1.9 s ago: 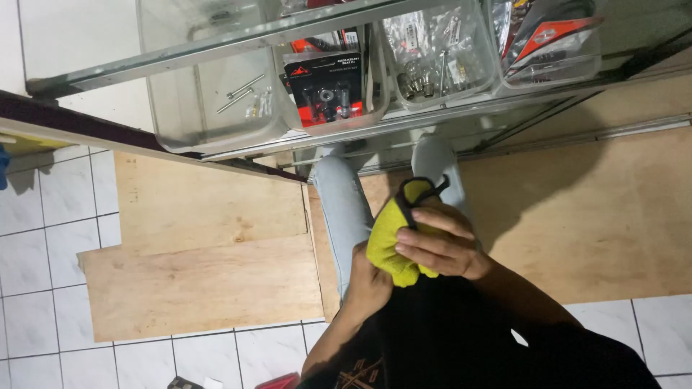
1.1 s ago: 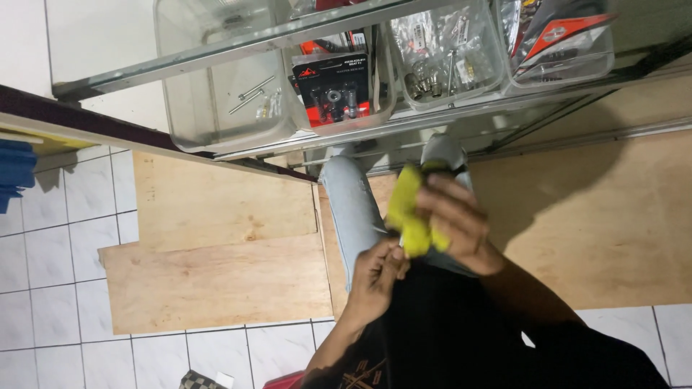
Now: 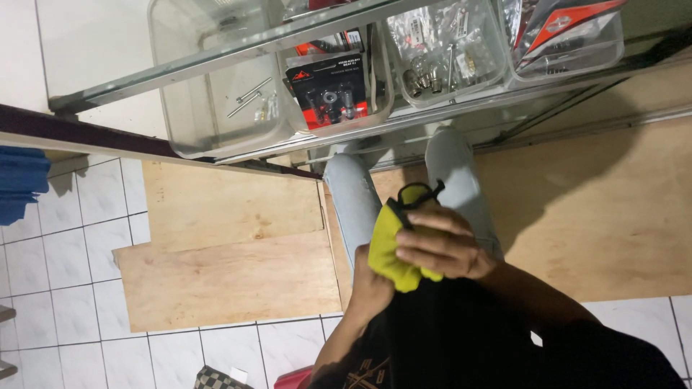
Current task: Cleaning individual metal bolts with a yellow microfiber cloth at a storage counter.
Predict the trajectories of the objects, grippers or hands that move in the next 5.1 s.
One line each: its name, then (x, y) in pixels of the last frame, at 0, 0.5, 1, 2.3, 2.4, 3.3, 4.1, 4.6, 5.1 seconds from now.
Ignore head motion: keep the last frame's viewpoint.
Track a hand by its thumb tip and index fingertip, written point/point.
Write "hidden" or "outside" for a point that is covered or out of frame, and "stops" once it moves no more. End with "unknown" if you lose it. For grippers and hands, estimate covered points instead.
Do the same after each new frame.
yellow microfiber cloth: (398, 242) (417, 226) (416, 189) (392, 253) (393, 246) (408, 219) (408, 223) (405, 247) (452, 193)
long silver bolt: hidden hidden (403, 235) hidden hidden hidden hidden (395, 200) (413, 224)
left hand: (393, 248)/(405, 267) (392, 240)/(395, 238) (395, 251)/(405, 266) (387, 246)/(395, 245) (394, 257)/(399, 260) (399, 253)/(406, 265) (399, 256)/(408, 262) (410, 237)/(413, 233) (412, 241)/(426, 234)
right hand: (408, 258)/(394, 249) (413, 233)/(427, 221) (411, 194)/(421, 190) (389, 270)/(391, 268) (388, 255)/(390, 259) (397, 234)/(411, 223) (395, 230)/(410, 240) (422, 265)/(405, 257) (443, 191)/(465, 188)

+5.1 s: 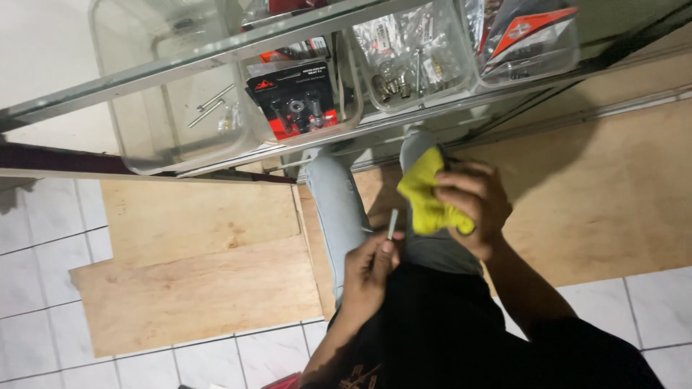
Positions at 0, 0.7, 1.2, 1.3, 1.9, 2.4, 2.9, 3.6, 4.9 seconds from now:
yellow microfiber cloth: (428, 194) (430, 206) (439, 182) (437, 196) (440, 184) (406, 220) (383, 267) (404, 239) (406, 217)
long silver bolt: (391, 227) (394, 221) (417, 242) (405, 233) (392, 235) hidden hidden (365, 218) (365, 224)
left hand: (391, 244)/(404, 236) (390, 242)/(406, 240) (406, 264)/(419, 264) (402, 256)/(413, 253) (395, 259)/(407, 247) (394, 255)/(406, 265) (386, 263)/(381, 251) (372, 240)/(380, 225) (373, 244)/(375, 240)
right hand: (419, 193)/(441, 189) (439, 233)/(431, 212) (435, 176)/(450, 182) (454, 234)/(449, 198) (440, 177)/(453, 179) (394, 233)/(408, 227) (388, 278)/(389, 278) (401, 246)/(414, 234) (401, 220)/(415, 208)

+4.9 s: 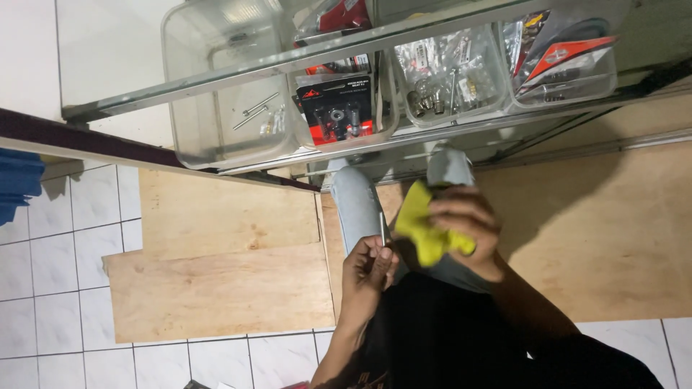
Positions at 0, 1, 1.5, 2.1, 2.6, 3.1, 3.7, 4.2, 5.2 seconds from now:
yellow microfiber cloth: (424, 226) (390, 255) (394, 254) (428, 223) (433, 195) (401, 252) (398, 274) (418, 252) (396, 246)
long silver bolt: (383, 230) hidden hidden (397, 233) (418, 264) hidden hidden (388, 232) hidden
left hand: (390, 250)/(392, 246) (387, 278)/(397, 261) (393, 268)/(393, 247) (392, 250)/(409, 250) (405, 277)/(411, 293) (405, 269)/(408, 277) (410, 269)/(402, 260) (384, 250)/(396, 258) (397, 262)/(404, 263)
right hand: (418, 229)/(433, 217) (392, 262)/(394, 261) (394, 266)/(401, 257) (423, 228)/(443, 220) (437, 189)/(442, 189) (400, 262)/(403, 258) (412, 288)/(399, 281) (416, 264)/(430, 259) (393, 250)/(400, 246)

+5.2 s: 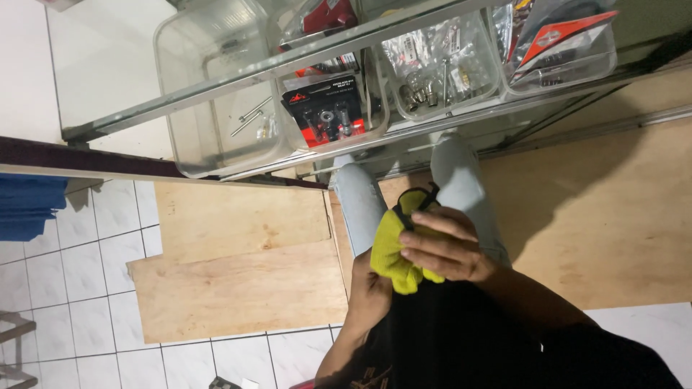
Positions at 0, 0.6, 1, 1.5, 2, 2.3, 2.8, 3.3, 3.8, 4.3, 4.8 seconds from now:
yellow microfiber cloth: (398, 247) (397, 259) (409, 249) (429, 198) (428, 206) (426, 207) (439, 204) (441, 197) (451, 191) (395, 252) (413, 234)
long silver bolt: (255, 108) (255, 108) (255, 108) (255, 108) (255, 108) (255, 108) (255, 108) (275, 97) (301, 255) (347, 233) (391, 212)
left hand: (399, 264)/(406, 264) (399, 271)/(404, 275) (397, 261)/(403, 261) (393, 187)/(403, 181) (424, 74)/(444, 50) (420, 100)/(415, 105) (254, 164)/(261, 158) (261, 109)/(260, 105) (305, 273)/(316, 245) (395, 237)/(409, 256) (386, 231)/(397, 244)
right hand: (396, 251)/(402, 247) (398, 265)/(399, 263) (410, 263)/(420, 247) (432, 201)/(433, 191) (430, 208)/(427, 198) (431, 213)/(425, 199) (445, 204)/(442, 195) (447, 197)/(442, 188) (456, 205)/(463, 182) (409, 268)/(396, 256) (421, 264)/(436, 246)

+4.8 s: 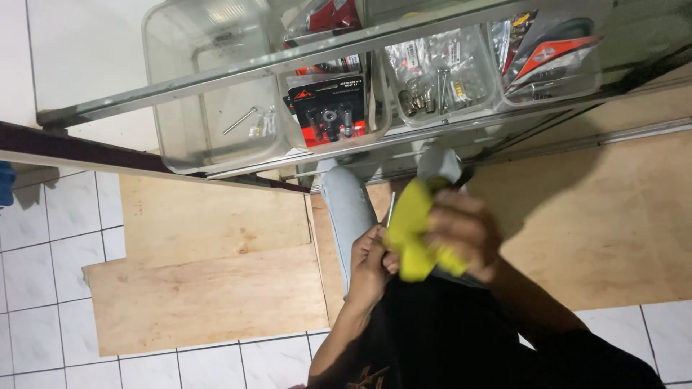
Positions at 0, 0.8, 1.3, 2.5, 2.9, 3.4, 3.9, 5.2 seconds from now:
yellow microfiber cloth: (415, 231) (399, 233) (392, 252) (388, 255) (434, 195) (425, 187) (398, 238) (419, 230)
long silver bolt: (390, 210) hidden hidden hidden (391, 224) (402, 231) hidden hidden
left hand: (385, 229)/(396, 242) (390, 254)/(397, 256) (401, 261)/(402, 254) (386, 246)/(397, 265) (384, 252)/(394, 257) (398, 251)/(405, 260) (385, 252)/(396, 254) (393, 240)/(406, 245)
right hand: (422, 260)/(438, 243) (399, 240)/(405, 232) (395, 258)/(396, 251) (400, 265)/(392, 259) (431, 191)/(444, 187) (435, 188)/(435, 178) (412, 246)/(407, 233) (420, 241)/(431, 230)

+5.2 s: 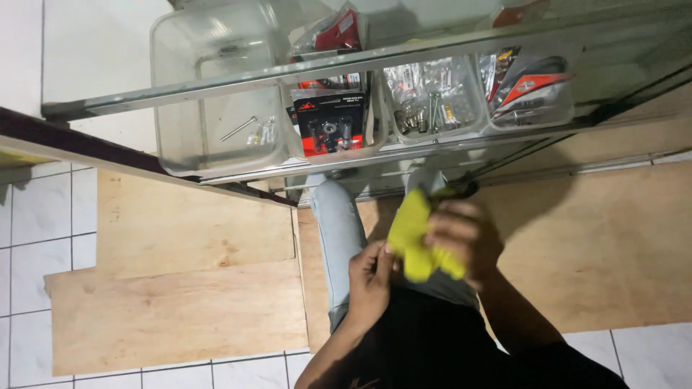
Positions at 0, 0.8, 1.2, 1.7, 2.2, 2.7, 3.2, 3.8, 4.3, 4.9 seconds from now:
yellow microfiber cloth: (416, 238) (409, 236) (391, 260) (418, 238) (455, 204) (420, 275) (417, 247) (403, 254) (431, 251) (403, 290)
long silver bolt: hidden hidden hidden (389, 230) (403, 258) (368, 236) (379, 265) (399, 269) (414, 271) (380, 235)
left hand: (391, 247)/(403, 253) (397, 262)/(403, 270) (393, 253)/(403, 257) (390, 251)/(402, 247) (407, 271)/(411, 277) (378, 248)/(384, 240) (399, 261)/(391, 263) (389, 277)/(389, 258) (402, 279)/(406, 295) (387, 261)/(387, 261)
right hand: (417, 248)/(429, 237) (405, 237)/(419, 231) (398, 266)/(399, 262) (452, 275)/(431, 236) (459, 200)/(464, 198) (422, 262)/(421, 261) (423, 275)/(415, 242) (415, 257)/(408, 235) (434, 256)/(430, 240) (436, 283)/(407, 273)

